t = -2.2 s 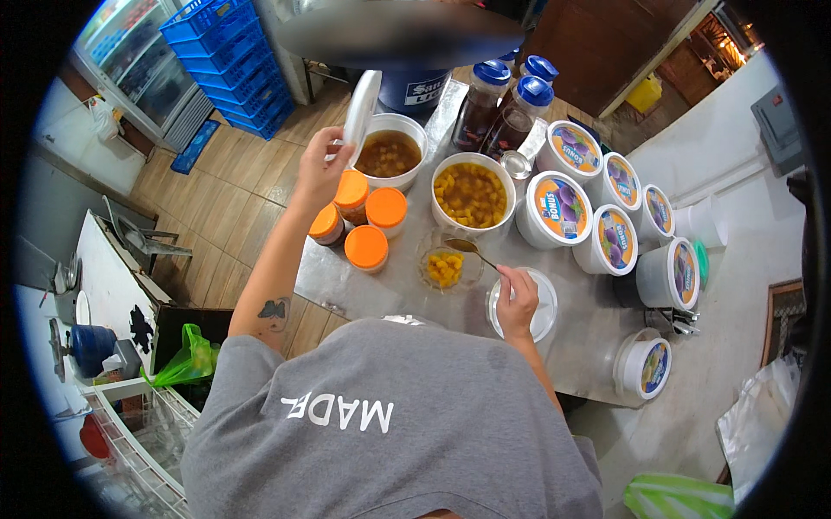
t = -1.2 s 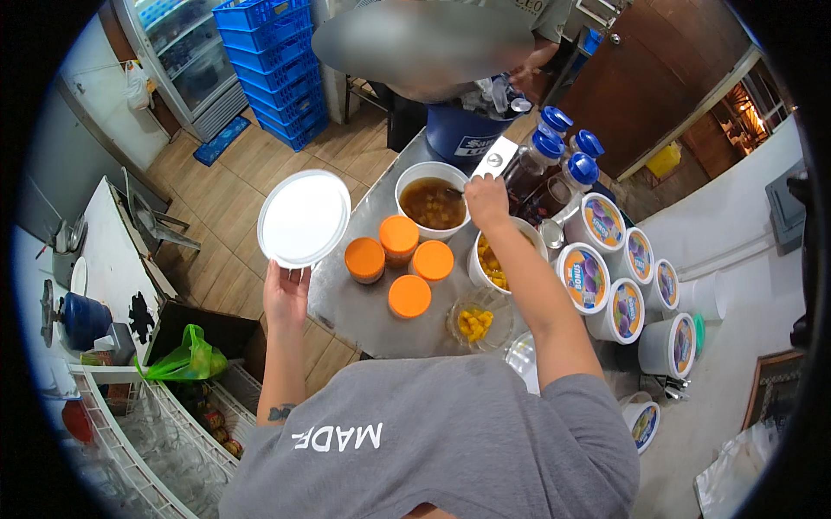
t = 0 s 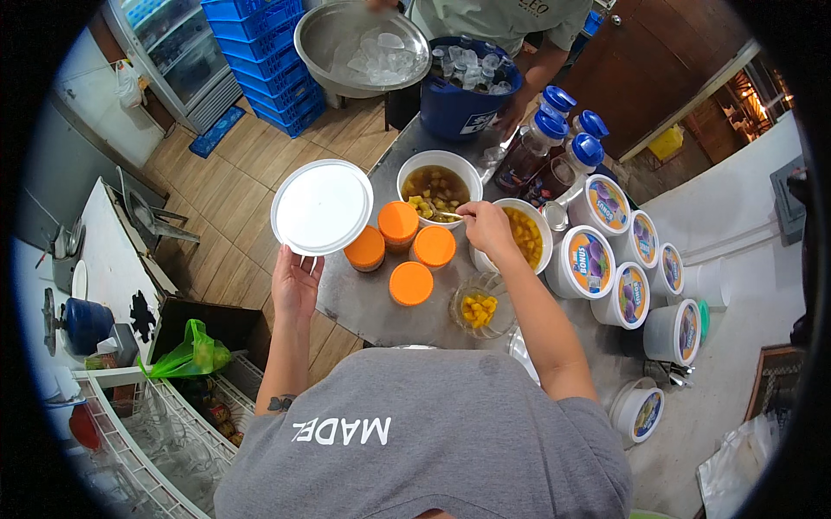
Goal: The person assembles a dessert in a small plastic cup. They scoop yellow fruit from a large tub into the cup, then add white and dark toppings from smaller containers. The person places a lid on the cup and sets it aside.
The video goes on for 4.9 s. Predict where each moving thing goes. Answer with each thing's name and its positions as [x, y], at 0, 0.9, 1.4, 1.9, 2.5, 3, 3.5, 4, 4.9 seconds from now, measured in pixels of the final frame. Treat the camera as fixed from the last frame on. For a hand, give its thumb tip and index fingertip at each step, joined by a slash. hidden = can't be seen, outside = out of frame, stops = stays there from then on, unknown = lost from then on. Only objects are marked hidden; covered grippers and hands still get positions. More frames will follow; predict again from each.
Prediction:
white tub lid with orange and purple label: [322, 208] [322, 208] [328, 205] [342, 204] [332, 215] [311, 221] [333, 204] [376, 151] [439, 180]
long gold spoon: [449, 214] [450, 208] [485, 216] [516, 292] [522, 251] [443, 208] [455, 216] [445, 216] [511, 313]
left hand: [282, 245]/[295, 235] [282, 247]/[293, 237] [286, 243]/[297, 234] [297, 239]/[309, 231] [290, 248]/[302, 239] [275, 260]/[284, 250] [291, 241]/[302, 231] [360, 192]/[359, 176] [430, 220]/[429, 213]
right hand: [467, 216]/[460, 212] [471, 213]/[464, 209] [509, 229]/[502, 220] [545, 310]/[534, 298] [544, 265]/[539, 256] [460, 208]/[453, 206] [472, 221]/[464, 216] [470, 219]/[459, 213] [530, 324]/[524, 317]

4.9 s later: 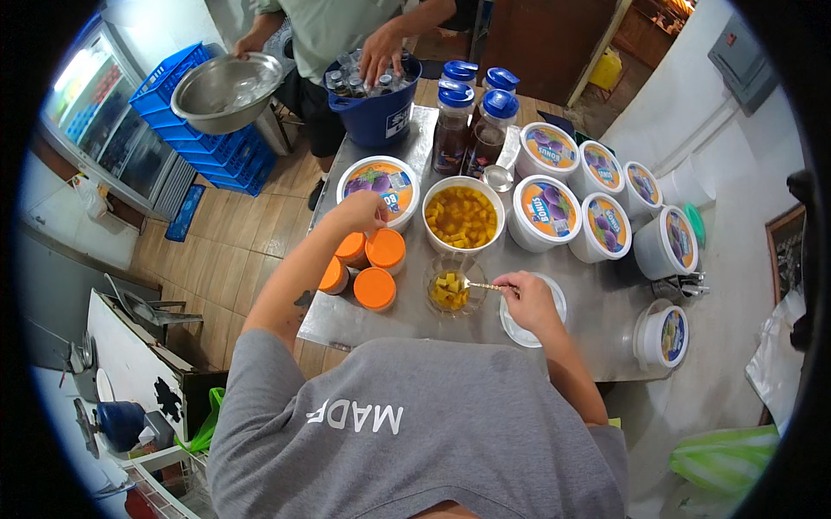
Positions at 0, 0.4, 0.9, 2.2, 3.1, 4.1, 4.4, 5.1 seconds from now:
white tub lid with blue label: [532, 311] [532, 311] [532, 311] [527, 306] [465, 212] [456, 216] stops
long gold spoon: [483, 285] [486, 282] [498, 291] [449, 307] [418, 306] [431, 276] [492, 258] [492, 294]
left hand: [382, 227]/[381, 221] [405, 226]/[395, 175] [407, 223]/[393, 173] [447, 309]/[457, 326] [426, 311]/[442, 325] [448, 282]/[465, 274] [427, 231]/[417, 215] [407, 228]/[391, 179]
right hand: [505, 289]/[498, 284] [510, 302]/[500, 289] [517, 310]/[511, 295] [559, 318]/[563, 321] [481, 247]/[472, 240] [446, 304]/[443, 294] [489, 288]/[487, 268] [497, 314]/[494, 302]

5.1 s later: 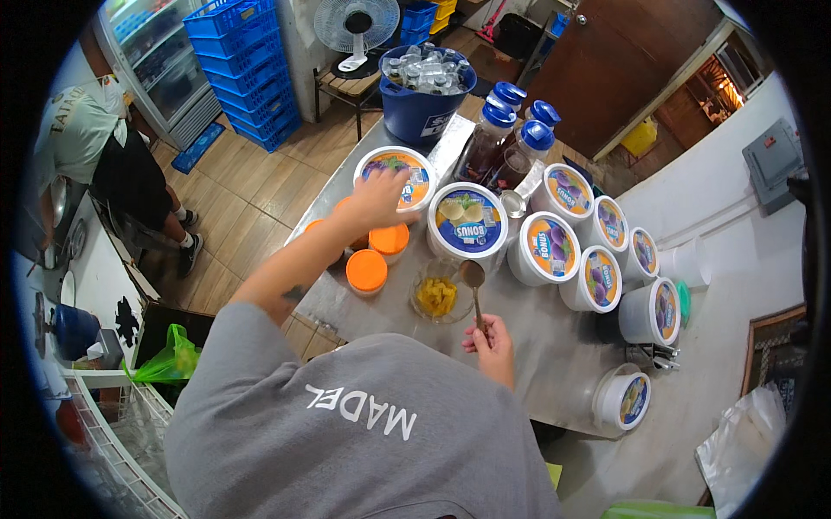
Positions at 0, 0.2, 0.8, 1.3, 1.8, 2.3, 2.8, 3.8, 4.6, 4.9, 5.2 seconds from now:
long gold spoon: [478, 308] [475, 302] [460, 301] [456, 308] [452, 316] [452, 316] [452, 316] hidden [466, 305] [473, 304] [481, 290]
clear jar of translucent white jelly: [391, 253] [391, 253] [391, 253] [390, 252] [404, 239] [349, 334] [355, 316] [392, 299] [430, 292] stops
orange jar lid: [388, 237] [388, 237] [388, 237] [386, 237] [434, 215] [359, 327] [382, 310] [477, 235] stops
left hand: [412, 223]/[411, 171] [393, 262]/[395, 216] [394, 254]/[399, 203] [387, 294]/[351, 257] [372, 320]/[332, 267] [390, 339]/[372, 281] [379, 336]/[361, 284] [403, 320]/[388, 268] [420, 318]/[428, 265] [433, 327]/[434, 264] [426, 316]/[432, 259]
right hand: [476, 329]/[476, 318] [475, 323]/[474, 315] [477, 314]/[473, 296] [398, 258]/[386, 219] [424, 229]/[446, 183] [370, 330]/[356, 285] [404, 321]/[373, 276] [493, 309]/[496, 302] [482, 301]/[470, 301] [507, 300]/[493, 300] [525, 289]/[514, 289]

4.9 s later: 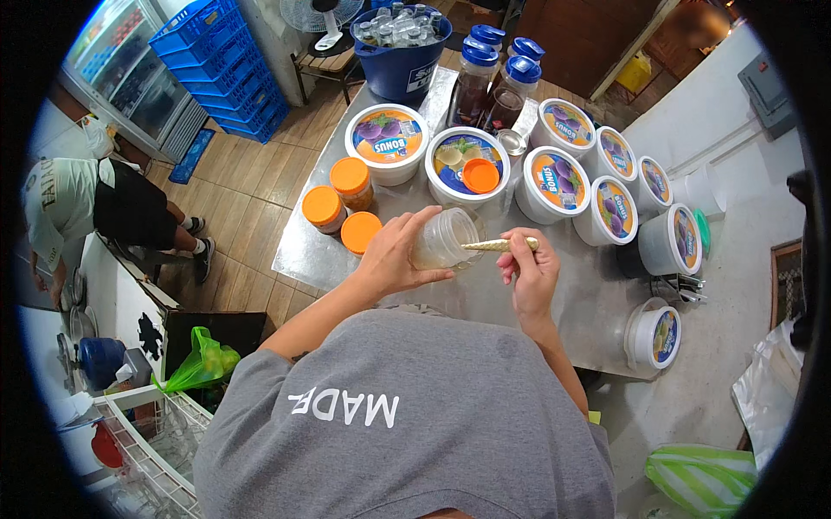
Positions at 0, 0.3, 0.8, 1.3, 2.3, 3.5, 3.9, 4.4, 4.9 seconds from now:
long gold spoon: [486, 245] [493, 232] [500, 223] [507, 235] [499, 227] [430, 193] [433, 189] [437, 187] [436, 241]
clear jar of translucent white jelly: [443, 240] [438, 236] [436, 222] [411, 186] [410, 200] stops
clear jar of pale beans: [364, 249] [364, 249] [364, 249] [364, 249] [365, 251] [321, 274] [336, 277] [378, 257] [410, 247]
orange jar lid: [361, 232] [361, 232] [361, 232] [361, 232] [364, 233] [375, 269] [372, 268] hidden hidden
left hand: [448, 274]/[439, 209] [439, 264]/[436, 204] [438, 250]/[433, 193] [422, 210]/[401, 162] [378, 260]/[340, 216] [344, 291]/[319, 253] [358, 297]/[332, 257] [394, 282]/[373, 234] [418, 272]/[405, 223]
right hand: [519, 234]/[505, 237] [537, 222]/[526, 224] [548, 214]/[537, 215] [547, 232]/[537, 234] [517, 244]/[517, 238] [376, 290]/[375, 255] [427, 196]/[439, 184] [445, 192]/[443, 184] [452, 237]/[447, 234]

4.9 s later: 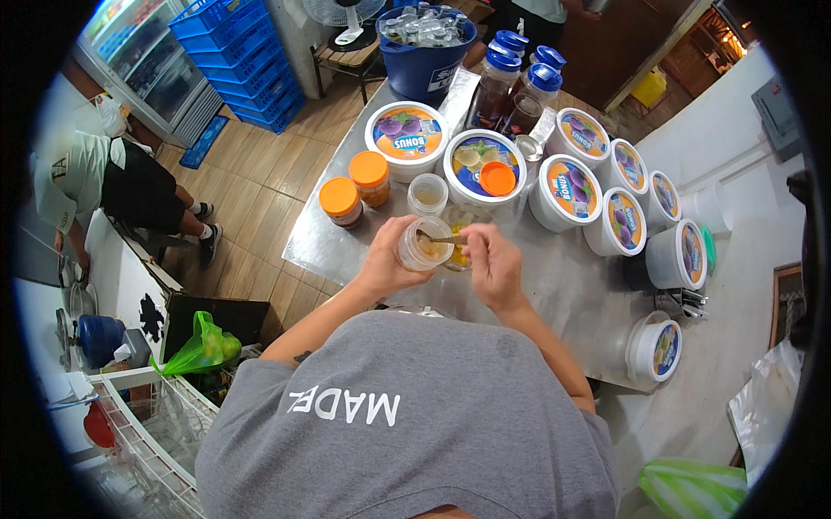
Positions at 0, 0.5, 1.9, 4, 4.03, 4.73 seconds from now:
long gold spoon: [451, 240] [471, 234] [468, 236] [388, 243] [388, 240] [422, 228]
clear jar of pale beans: [425, 244] [426, 244] [434, 241] [377, 253] [375, 254] [400, 247]
left hand: [431, 269]/[421, 220] [427, 267]/[420, 221] [434, 267]/[426, 217] [401, 266]/[375, 233] [400, 267]/[372, 234] [374, 253]/[341, 215]
right hand: [469, 236]/[463, 233] [510, 219]/[495, 224] [498, 219]/[486, 224] [384, 256]/[385, 219] [387, 252]/[391, 212] [377, 183]/[366, 154]

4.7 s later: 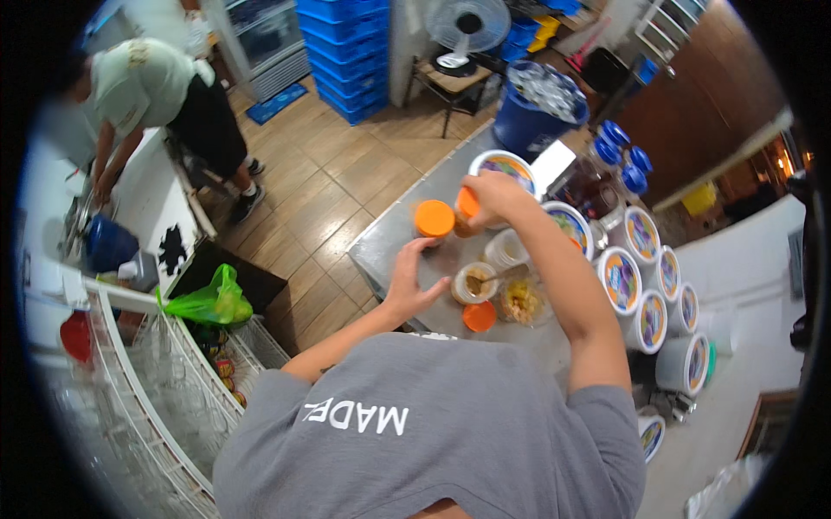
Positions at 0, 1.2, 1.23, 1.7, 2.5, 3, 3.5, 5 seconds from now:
long gold spoon: [497, 276] [497, 276] [497, 276] [497, 276] [494, 279] [566, 290] [562, 308] [605, 300]
clear jar of yellow chickpeas: [466, 221] [415, 263] [412, 264] [361, 261] [414, 269] [455, 275] [511, 299] [509, 293]
orange jar lid: [470, 201] [432, 248] [431, 250] [412, 273] hidden hidden [418, 278] [418, 278]
left hand: [448, 282]/[432, 237] [437, 277]/[423, 232] [435, 279]/[422, 233] [386, 285]/[365, 251] [435, 298]/[423, 257] [467, 306]/[458, 258] [505, 327]/[513, 279] [520, 323]/[513, 279]
right hand: [473, 221]/[471, 190] [440, 280]/[430, 223] [438, 284]/[427, 228] [423, 282]/[413, 259] [497, 272]/[501, 267] [608, 305]/[586, 299] [593, 299]/[573, 303] [625, 310]/[614, 309]

